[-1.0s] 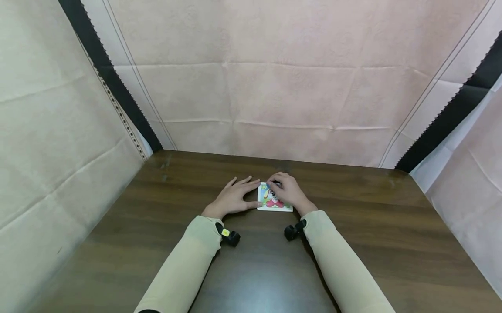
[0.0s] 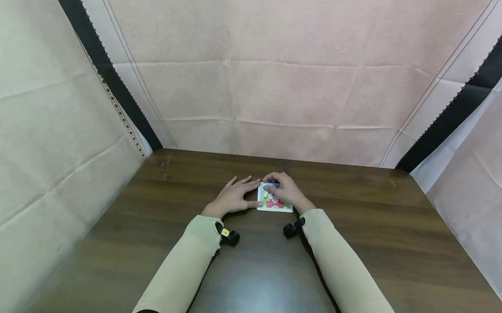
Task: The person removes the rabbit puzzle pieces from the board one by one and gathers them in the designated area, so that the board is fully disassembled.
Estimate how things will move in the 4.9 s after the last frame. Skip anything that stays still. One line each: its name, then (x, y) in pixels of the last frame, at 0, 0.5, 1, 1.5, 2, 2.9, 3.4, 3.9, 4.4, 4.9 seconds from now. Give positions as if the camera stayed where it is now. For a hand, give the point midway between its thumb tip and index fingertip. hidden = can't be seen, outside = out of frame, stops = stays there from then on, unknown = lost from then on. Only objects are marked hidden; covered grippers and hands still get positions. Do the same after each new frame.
green and blue corner puzzle piece: (265, 186) (265, 185) (265, 185) (270, 180) (288, 180) (304, 190) (304, 190) (304, 190) hidden hidden
right hand: (262, 184) (262, 184) (265, 184) (268, 177) (287, 176) (301, 187) (301, 187) (301, 187) (286, 184) (270, 185)

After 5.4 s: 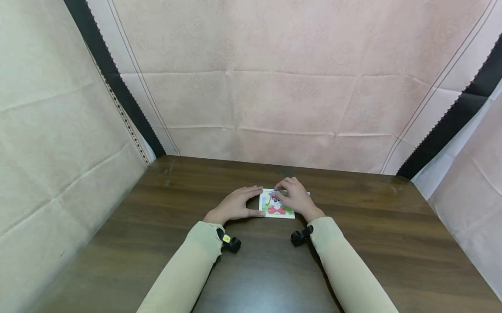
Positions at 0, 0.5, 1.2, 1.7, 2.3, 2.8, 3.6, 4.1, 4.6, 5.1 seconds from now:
blue and pink puzzle piece: (276, 193) (276, 192) (277, 192) (276, 191) (277, 191) (278, 189) (299, 188) (319, 194) stops
right hand: (272, 193) (272, 192) (272, 192) (271, 190) (272, 190) (273, 189) (298, 187) (317, 191) stops

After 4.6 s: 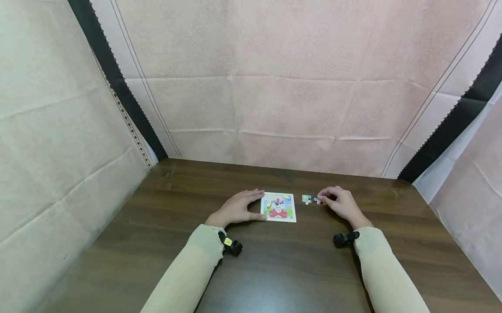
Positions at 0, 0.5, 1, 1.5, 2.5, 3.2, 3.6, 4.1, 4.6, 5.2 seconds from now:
right hand: (317, 197) (317, 197) (316, 198) (316, 198) (316, 198) (315, 195) (290, 198) (280, 201) stops

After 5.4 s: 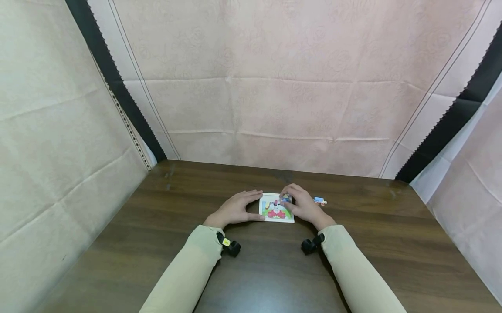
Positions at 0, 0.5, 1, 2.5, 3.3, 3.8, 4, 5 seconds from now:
yellow and blue corner puzzle piece: (286, 198) (286, 198) (285, 197) (337, 200) stops
right hand: (279, 200) (278, 200) (279, 198) (333, 195) (331, 199) (330, 193) (303, 193) (266, 205)

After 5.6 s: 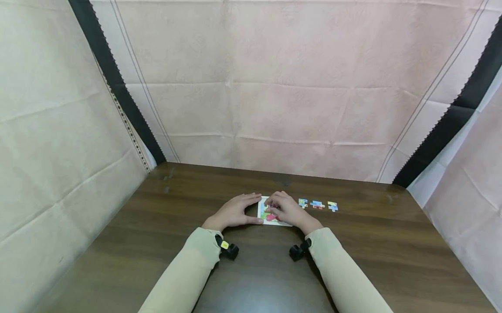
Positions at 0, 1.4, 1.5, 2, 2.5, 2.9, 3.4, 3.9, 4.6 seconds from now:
joined pair of red and green puzzle pieces: (269, 217) (269, 217) (269, 217) (269, 217) (269, 214) (268, 215) (268, 215) (268, 215) (266, 236)

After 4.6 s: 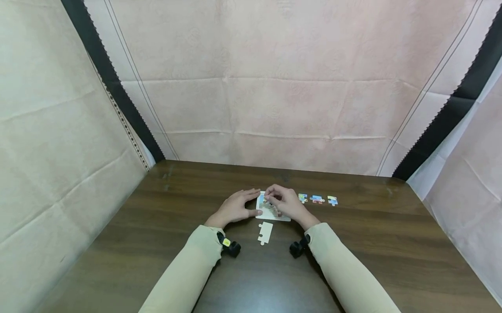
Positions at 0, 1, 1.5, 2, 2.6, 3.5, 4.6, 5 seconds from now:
light blue edge puzzle piece: (266, 198) (301, 209) (302, 209) (302, 209) (305, 209) (305, 209) hidden hidden
joined pair of red and green puzzle pieces: (266, 232) (266, 232) (266, 232) (266, 232) (262, 233) (268, 215) stops
right hand: (264, 197) (303, 207) (303, 208) (302, 207) (262, 238) (270, 212) (275, 201) (268, 204)

